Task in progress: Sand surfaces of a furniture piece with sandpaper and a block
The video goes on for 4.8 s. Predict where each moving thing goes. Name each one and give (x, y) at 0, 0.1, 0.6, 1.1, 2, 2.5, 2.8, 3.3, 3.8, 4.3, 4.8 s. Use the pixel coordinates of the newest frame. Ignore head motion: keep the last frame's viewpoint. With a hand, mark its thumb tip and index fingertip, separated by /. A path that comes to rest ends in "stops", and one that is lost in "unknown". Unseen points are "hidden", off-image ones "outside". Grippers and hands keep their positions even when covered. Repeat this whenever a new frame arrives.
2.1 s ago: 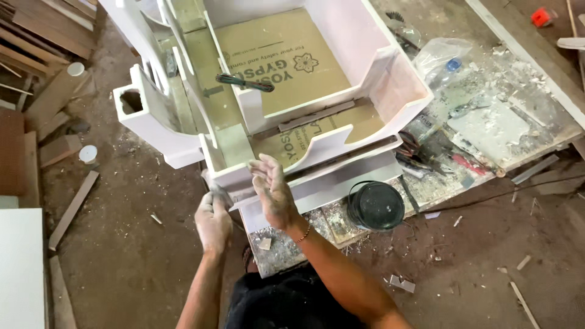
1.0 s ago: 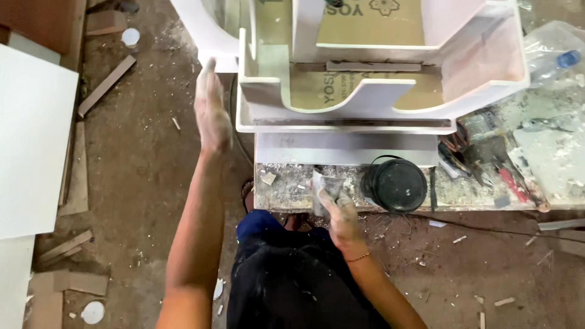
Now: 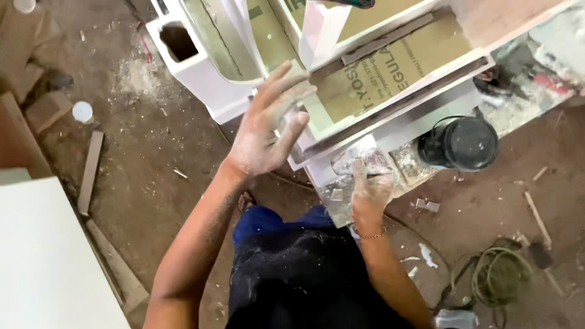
folded gray sandpaper: (359, 159) (346, 159) (342, 147) (320, 153) (329, 161) (324, 155) (333, 150) (333, 150) (337, 145) (329, 148) (332, 144)
left hand: (300, 114)/(308, 83) (298, 108)/(306, 81) (320, 96)/(318, 101) (312, 89)/(303, 105) (290, 100)/(298, 100) (302, 90)/(282, 108) (297, 90)/(279, 110) (297, 90)/(277, 108) (301, 92)/(282, 109) stops
right hand: (354, 168)/(360, 197) (335, 164)/(335, 192) (330, 144)/(321, 146) (323, 157)/(306, 155) (313, 162)/(318, 164) (298, 159)/(322, 150) (323, 150)/(323, 145) (322, 155)/(313, 153) (317, 155)/(307, 156) (303, 159)/(299, 159) (311, 154)/(306, 154)

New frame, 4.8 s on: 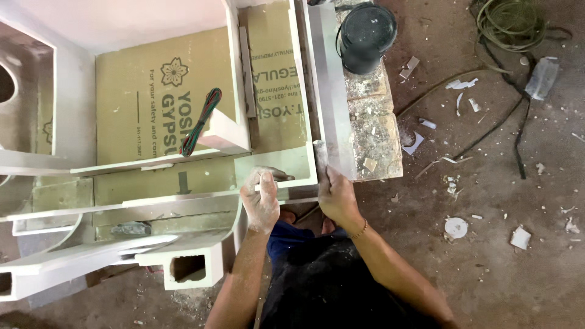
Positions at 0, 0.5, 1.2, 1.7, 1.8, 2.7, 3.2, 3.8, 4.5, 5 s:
right hand: (322, 178)/(320, 181) (321, 193)/(323, 189) (320, 195)/(325, 180) (319, 190)/(323, 181) (317, 188)/(321, 186) (319, 165)/(309, 175) (324, 169)/(318, 179) (326, 183)/(323, 179) (328, 187)/(321, 189) (319, 182)/(316, 188)

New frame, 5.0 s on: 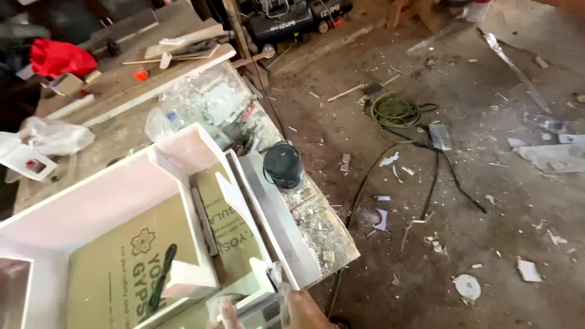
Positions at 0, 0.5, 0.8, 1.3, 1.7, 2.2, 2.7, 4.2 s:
folded gray sandpaper: (277, 277) (278, 275) (277, 269) (277, 267) (280, 265) (277, 263) (282, 276) (283, 274)
right hand: (281, 291)/(281, 298) (290, 301)/(284, 301) (287, 297)/(282, 293) (282, 292)/(282, 284) (290, 286)/(282, 278) (289, 283)/(288, 287) (290, 299)/(290, 307) (289, 300)/(293, 300)

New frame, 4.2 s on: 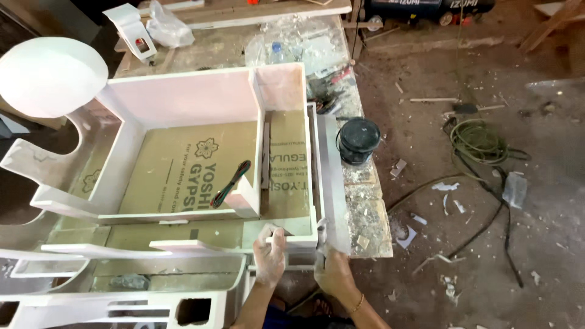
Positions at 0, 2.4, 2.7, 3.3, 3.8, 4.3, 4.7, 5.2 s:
folded gray sandpaper: (322, 233) (332, 249) (323, 259) (327, 252) (325, 248) (327, 253) (325, 254) (329, 241)
left hand: (278, 233)/(283, 245) (290, 225)/(291, 223) (285, 229)/(287, 242) (281, 230)/(290, 239) (294, 222)/(294, 235) (292, 224)/(291, 238) (291, 228)/(292, 242) (284, 236)/(285, 246)
right hand: (318, 257)/(321, 259) (333, 258)/(337, 259) (324, 247)/(324, 252) (323, 251)/(325, 253) (310, 252)/(310, 243) (321, 257)/(325, 251) (318, 268)/(325, 276) (326, 260)/(330, 266)

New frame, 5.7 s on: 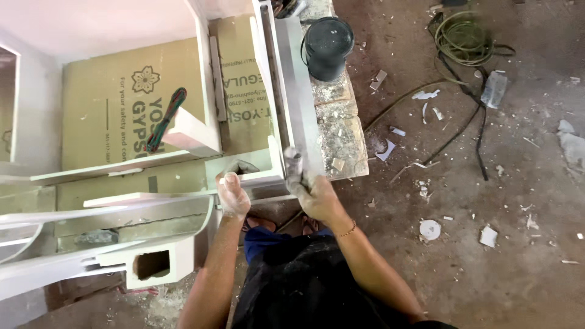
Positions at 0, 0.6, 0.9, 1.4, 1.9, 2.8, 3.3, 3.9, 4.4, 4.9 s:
folded gray sandpaper: (293, 166) (292, 150) (295, 164) (287, 183) (311, 148) (199, 154) (201, 163) (197, 148) (203, 138) (203, 149)
bundle of red, green and black wire: (166, 120) (166, 120) (166, 120) (166, 120) (166, 101) (166, 133) stops
left hand: (238, 169)/(253, 169) (239, 164)/(244, 174) (243, 165)/(243, 177) (206, 159)/(182, 146) (154, 127)/(158, 127) (196, 154)/(173, 149) (209, 154)/(198, 152) (208, 143)/(205, 142) (214, 139)/(210, 137) (209, 140)/(206, 140)
right hand: (299, 189)/(295, 188) (287, 168)/(288, 175) (286, 188)/(283, 176) (287, 192)/(287, 192) (307, 155)/(307, 168) (211, 153)/(205, 153) (218, 126)/(210, 120) (224, 110)/(216, 105) stops

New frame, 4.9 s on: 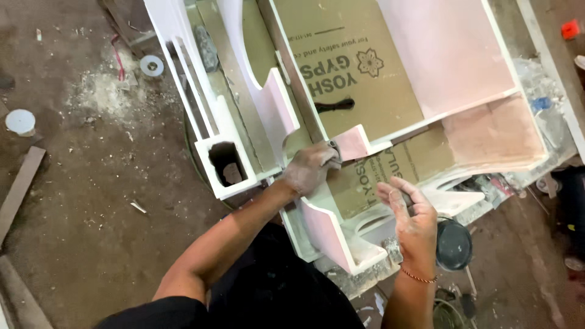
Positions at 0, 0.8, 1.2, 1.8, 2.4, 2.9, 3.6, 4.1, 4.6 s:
folded gray sandpaper: (333, 154) (343, 148) (333, 151) (331, 156) (332, 150) (336, 151) (335, 141) (353, 113) (334, 130)
left hand: (345, 160)/(343, 157) (346, 164)/(346, 156) (342, 158)/(343, 153) (341, 163)/(339, 157) (339, 153)/(336, 154) (347, 165)/(345, 161) (343, 154)/(344, 146) (357, 138)/(355, 127) (345, 142)/(346, 130)
right hand: (394, 189)/(394, 176) (359, 193)/(370, 180) (359, 183)/(368, 171) (358, 190)/(359, 183) (355, 185)/(356, 178) stops

